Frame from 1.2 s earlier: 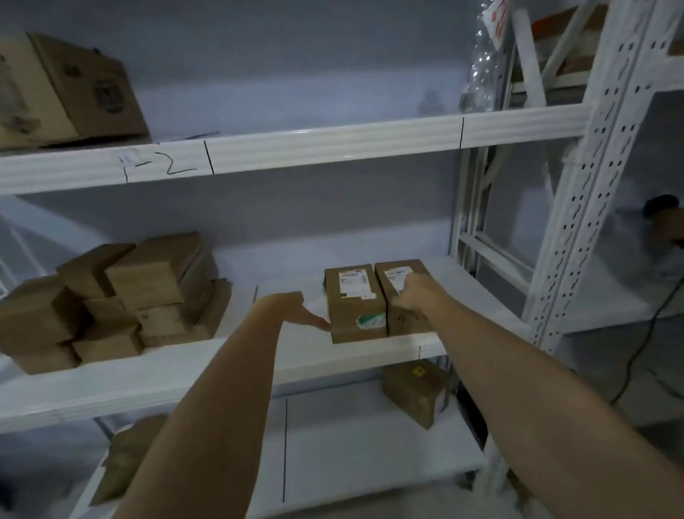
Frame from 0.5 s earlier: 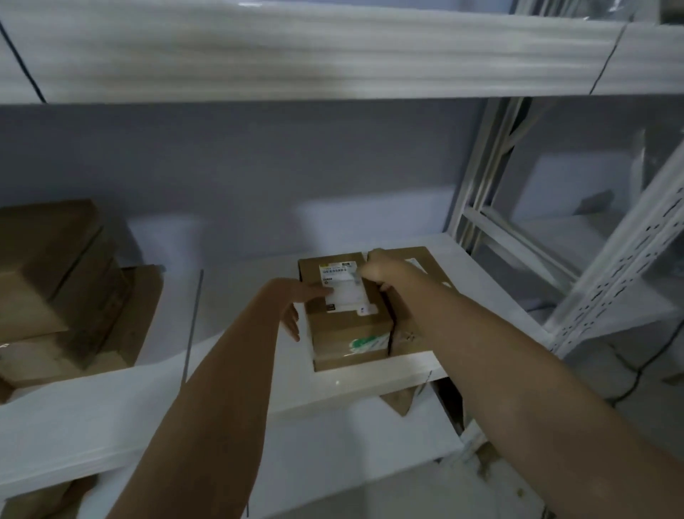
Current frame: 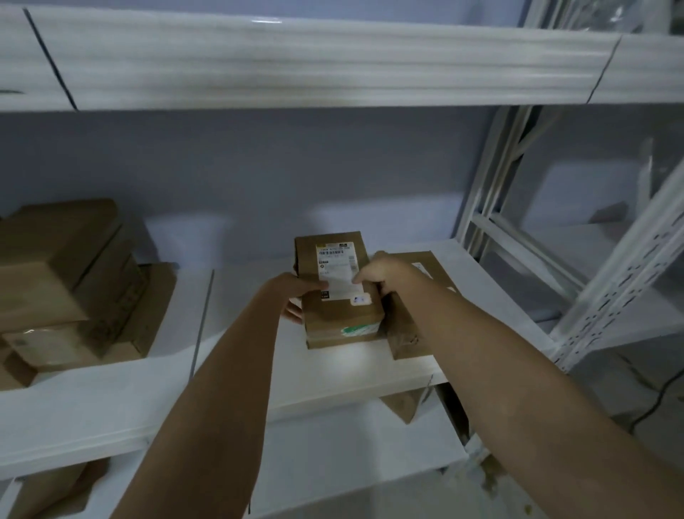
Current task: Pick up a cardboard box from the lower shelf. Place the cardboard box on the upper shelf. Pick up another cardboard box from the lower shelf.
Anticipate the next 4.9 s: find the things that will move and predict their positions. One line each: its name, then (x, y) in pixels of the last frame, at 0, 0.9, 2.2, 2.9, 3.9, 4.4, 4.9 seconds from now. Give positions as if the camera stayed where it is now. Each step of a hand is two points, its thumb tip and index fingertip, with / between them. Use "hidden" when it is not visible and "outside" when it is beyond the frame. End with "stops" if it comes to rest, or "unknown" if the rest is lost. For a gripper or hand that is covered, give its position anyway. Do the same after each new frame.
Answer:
labeled cardboard box with green tape: (338, 289) (187, 319) hidden hidden hidden hidden hidden
left hand: (331, 288)/(314, 292) (174, 347)/(139, 318) unknown
right hand: (351, 284)/(363, 273) (226, 334)/(234, 287) unknown

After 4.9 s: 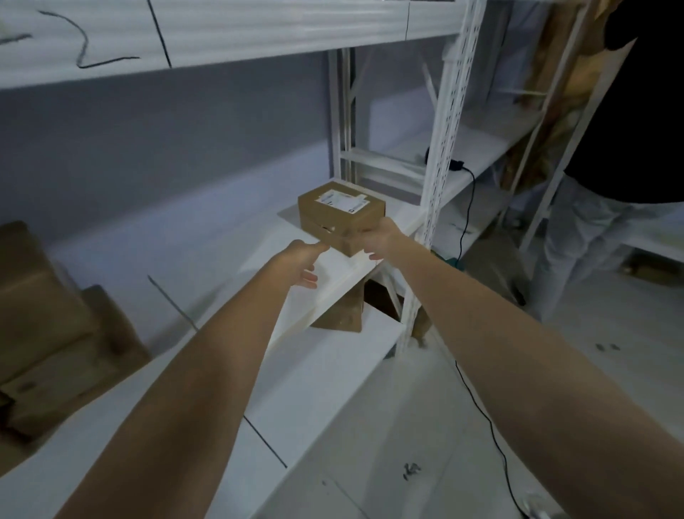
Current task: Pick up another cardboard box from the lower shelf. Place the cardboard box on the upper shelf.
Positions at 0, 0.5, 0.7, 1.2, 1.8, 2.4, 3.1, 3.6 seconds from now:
cardboard box with white shipping label: (341, 216) (340, 219) (341, 223) (335, 229) (316, 194) (291, 208) (121, 330) hidden
left hand: (334, 245)/(313, 252) (337, 192)/(320, 200) (335, 194)/(317, 202) (341, 201)/(326, 220) (342, 179)/(312, 175) (321, 192)/(286, 187) (170, 347)/(35, 340) unknown
right hand: (351, 241)/(357, 234) (358, 193)/(371, 186) (358, 188)/(373, 183) (356, 193)/(359, 207) (362, 173)/(352, 170) (343, 181)/(331, 175) (234, 282)/(208, 252) outside

